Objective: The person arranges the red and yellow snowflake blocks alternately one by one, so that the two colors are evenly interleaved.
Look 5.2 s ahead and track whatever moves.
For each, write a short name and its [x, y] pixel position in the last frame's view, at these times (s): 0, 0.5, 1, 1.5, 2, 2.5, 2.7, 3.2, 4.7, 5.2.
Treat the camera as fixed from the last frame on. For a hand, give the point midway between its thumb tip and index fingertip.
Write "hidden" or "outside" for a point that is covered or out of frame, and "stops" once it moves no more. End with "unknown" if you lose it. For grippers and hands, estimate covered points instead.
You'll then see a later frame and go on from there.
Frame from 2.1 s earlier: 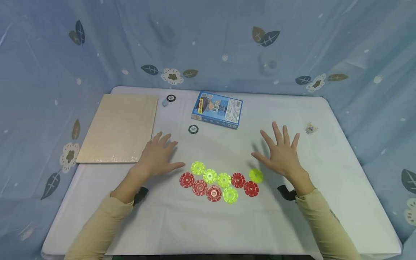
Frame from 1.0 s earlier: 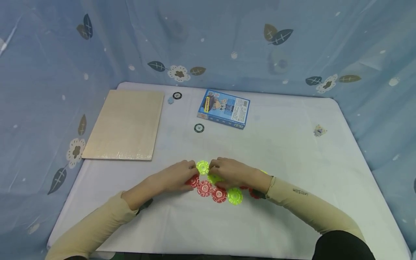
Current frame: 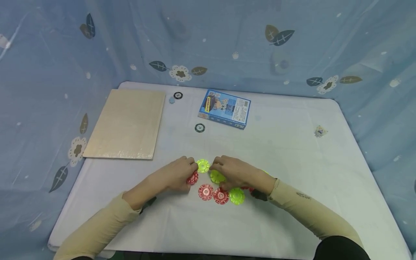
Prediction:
red snowflake block: [192, 178] [200, 148] stops
yellow snowflake block: [217, 176] [224, 174] [226, 169] [219, 149] [215, 146] stops
red snowflake block: [244, 181] [244, 181] [244, 181] [244, 181] [244, 181] [244, 181] [244, 181] [244, 181] [245, 177] [242, 153]
left hand: [193, 179] [201, 150] stops
right hand: [215, 179] [222, 178] [224, 172] [218, 150] [214, 146] [212, 147] [214, 147] [233, 164] [244, 180] [239, 153]

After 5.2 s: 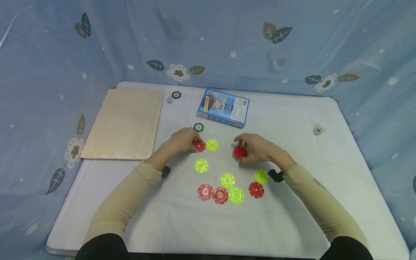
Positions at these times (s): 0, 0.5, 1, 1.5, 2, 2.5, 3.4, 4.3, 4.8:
red snowflake block: [240, 152] [227, 145] stops
yellow snowflake block: [261, 176] [261, 176] [261, 176] [261, 176] [261, 176] [261, 176] [265, 179] [266, 183] [265, 183]
right hand: [238, 153] [226, 146] [224, 147] [232, 148] [259, 171] [260, 181] [265, 178] [266, 185] [264, 187]

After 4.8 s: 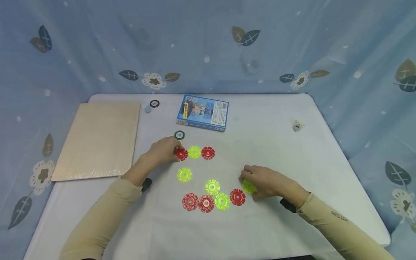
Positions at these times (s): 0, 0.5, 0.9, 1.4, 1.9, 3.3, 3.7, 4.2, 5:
yellow snowflake block: [249, 186] [246, 166] [227, 151] [221, 151] stops
red snowflake block: [238, 197] [238, 197] [238, 197] [238, 197] [238, 197] [236, 199] [242, 189] [239, 158] [234, 150]
right hand: [248, 189] [246, 169] [227, 153] [222, 152] [226, 157] [236, 204] [242, 192] [239, 162] [233, 154]

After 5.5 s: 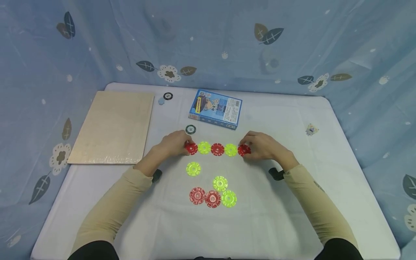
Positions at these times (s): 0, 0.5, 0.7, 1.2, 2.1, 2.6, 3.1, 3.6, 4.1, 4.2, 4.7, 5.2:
yellow snowflake block: [194, 169] [194, 169] [194, 169] [194, 169] [194, 169] [193, 170] [192, 173] [208, 166] [257, 153] stops
right hand: [243, 152] [240, 150] [243, 147] [249, 144] [205, 169] [191, 173] [192, 176] [209, 169] [258, 155] stops

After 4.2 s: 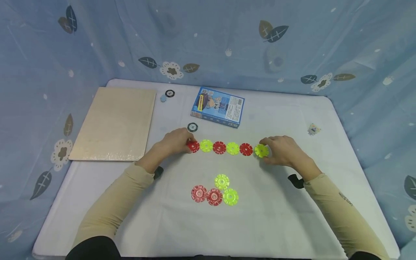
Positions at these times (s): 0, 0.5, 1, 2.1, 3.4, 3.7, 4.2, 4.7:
right hand: [264, 152] [263, 153] [261, 152] [250, 163] [208, 198] [198, 200] [195, 202] [200, 198]

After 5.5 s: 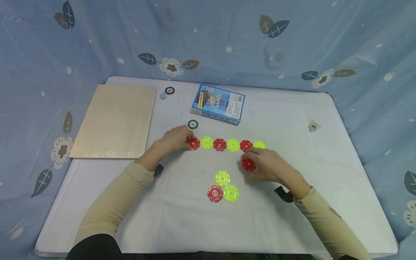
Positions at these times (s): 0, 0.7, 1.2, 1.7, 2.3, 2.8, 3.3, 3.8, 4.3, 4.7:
red snowflake block: [249, 164] [274, 148] stops
right hand: [247, 168] [273, 151] [271, 151] [268, 153] [239, 173] [220, 183] stops

